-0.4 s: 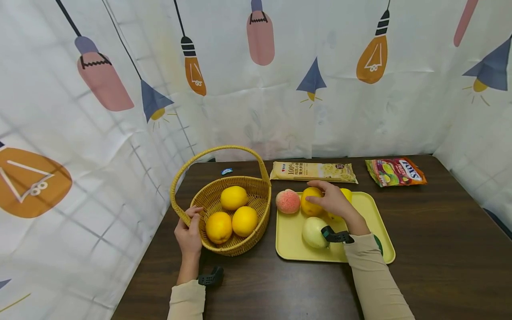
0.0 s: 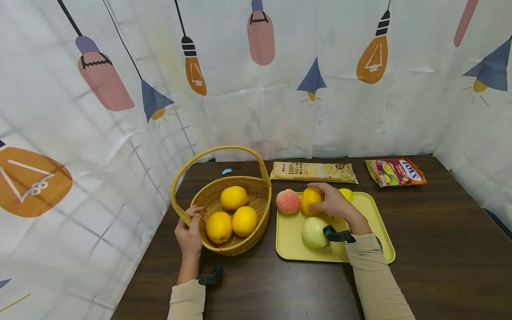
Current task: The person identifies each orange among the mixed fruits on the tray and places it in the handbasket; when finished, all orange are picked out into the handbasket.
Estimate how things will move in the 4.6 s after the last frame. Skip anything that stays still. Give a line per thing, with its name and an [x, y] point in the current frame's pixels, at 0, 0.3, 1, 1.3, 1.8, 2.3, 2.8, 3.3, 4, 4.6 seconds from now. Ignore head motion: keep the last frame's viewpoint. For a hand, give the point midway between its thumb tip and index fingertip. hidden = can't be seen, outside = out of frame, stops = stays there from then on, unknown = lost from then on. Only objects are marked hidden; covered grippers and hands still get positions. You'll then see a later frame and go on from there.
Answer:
orange: [312, 202] [312, 202] [312, 200] [313, 191] [294, 181] [281, 189] [268, 195] [260, 197] [256, 196] [256, 195]
right hand: [301, 197] [301, 198] [302, 197] [302, 189] [288, 180] [274, 186] [261, 192] [250, 195] [245, 193] [246, 195]

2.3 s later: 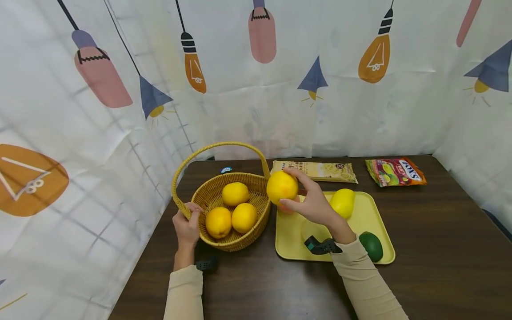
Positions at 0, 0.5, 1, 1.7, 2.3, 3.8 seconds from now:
orange: [282, 188] [269, 195] [261, 196] [256, 195] stops
right hand: [275, 186] [262, 192] [250, 194] [245, 192] [245, 195] [268, 186]

